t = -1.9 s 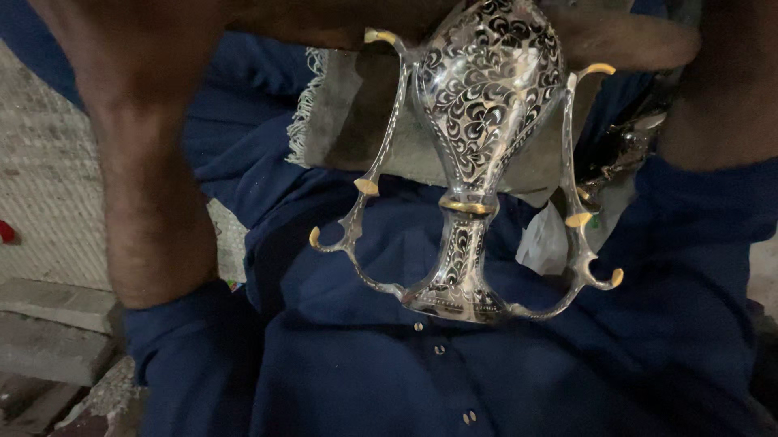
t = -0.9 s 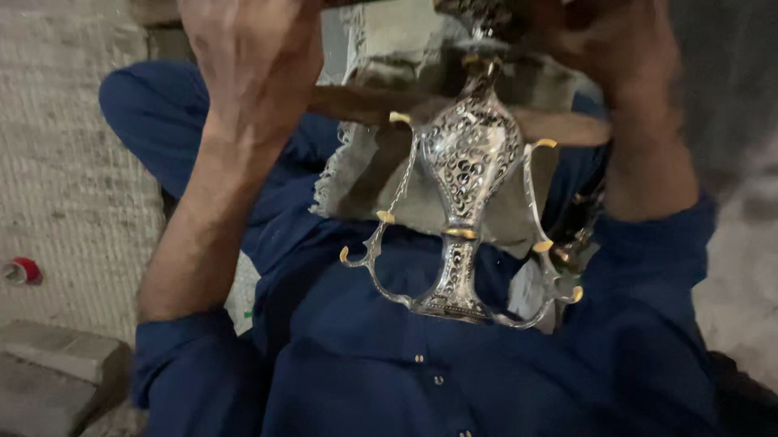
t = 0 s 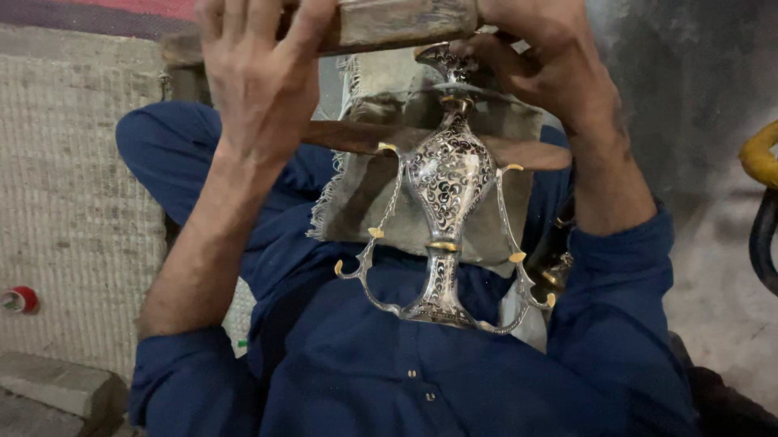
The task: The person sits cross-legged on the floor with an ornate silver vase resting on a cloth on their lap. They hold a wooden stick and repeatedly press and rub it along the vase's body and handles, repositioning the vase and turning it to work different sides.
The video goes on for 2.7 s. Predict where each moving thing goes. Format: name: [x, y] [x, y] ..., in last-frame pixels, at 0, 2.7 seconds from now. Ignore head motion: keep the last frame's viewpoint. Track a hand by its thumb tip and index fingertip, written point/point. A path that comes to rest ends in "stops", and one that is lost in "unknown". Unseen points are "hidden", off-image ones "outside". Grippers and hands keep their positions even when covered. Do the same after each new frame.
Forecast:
thick flat wooden mallet stick: [334, 27] [367, 22]
left hand: [292, 49]/[317, 4] [305, 33]/[348, 3]
right hand: [471, 45]/[471, 24] [494, 44]/[488, 40]

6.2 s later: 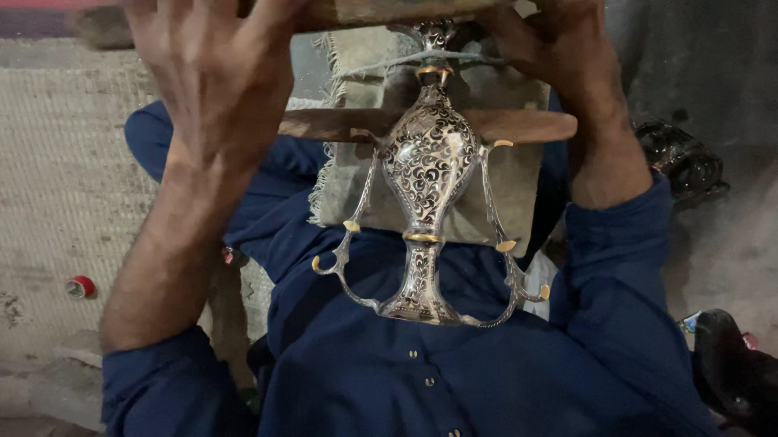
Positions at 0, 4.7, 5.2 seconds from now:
thick flat wooden mallet stick: [319, 15] [367, 0] [371, 3]
left hand: [263, 29]/outside outside outside

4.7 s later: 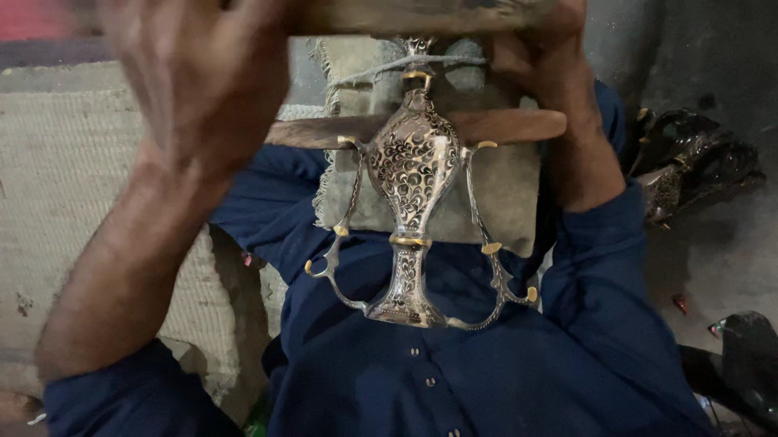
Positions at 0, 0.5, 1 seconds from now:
thick flat wooden mallet stick: [334, 16] [337, 19] [213, 44]
left hand: [244, 9]/[273, 4] [249, 20]/[272, 5] [236, 98]/[202, 34]

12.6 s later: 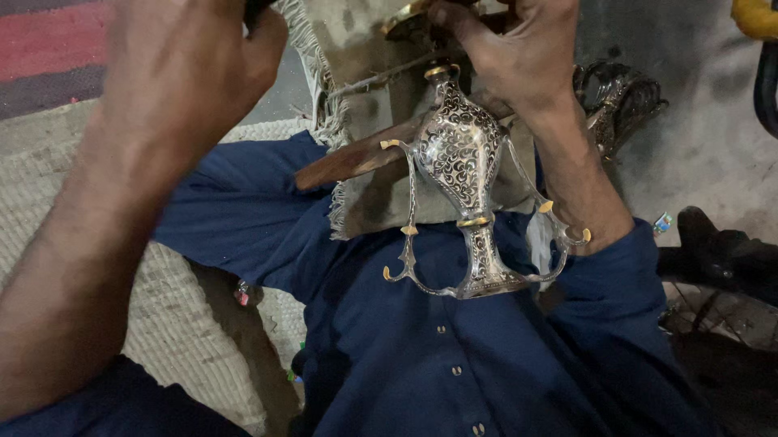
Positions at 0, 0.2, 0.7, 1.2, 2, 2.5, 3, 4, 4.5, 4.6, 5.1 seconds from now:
thick flat wooden mallet stick: [258, 7] [256, 9] outside outside outside outside [211, 7] [340, 61] [345, 50] [352, 54] [346, 40]
left hand: [225, 17]/[244, 15] [220, 26]/[244, 21] [224, 9]/outside [234, 2]/outside outside outside [293, 47]/outside [316, 125]/[307, 48] [292, 104]/[316, 48] [286, 99]/[313, 47] [274, 81]/[308, 23]
right hand: [448, 10]/outside [444, 12]/[443, 6] [438, 14]/outside [448, 12]/outside [455, 4]/outside [456, 5]/outside outside [480, 10]/[469, 12] [467, 16]/[458, 22] unknown

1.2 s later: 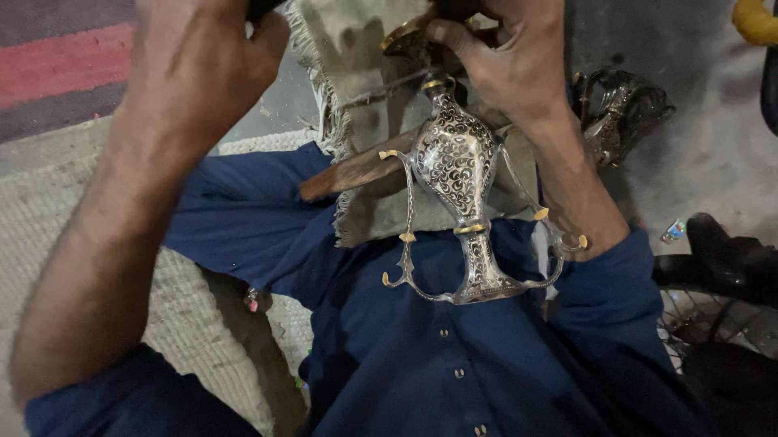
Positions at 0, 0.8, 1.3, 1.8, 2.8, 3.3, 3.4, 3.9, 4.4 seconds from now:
thick flat wooden mallet stick: [265, 7] outside outside [221, 30] [339, 76] [345, 66] [351, 69] [345, 56] [342, 47]
left hand: [242, 25]/[266, 8] [234, 3]/[246, 6] [244, 12]/[264, 0] [296, 64]/[249, 2] [319, 135]/[308, 65] [296, 116]/[316, 65] [290, 111]/[314, 64] [279, 95]/[310, 42] [293, 88]/[300, 28]
right hand: [443, 27]/[444, 8] [449, 20]/outside [450, 21]/outside outside [473, 24]/[463, 27] [462, 31]/[453, 36] unknown

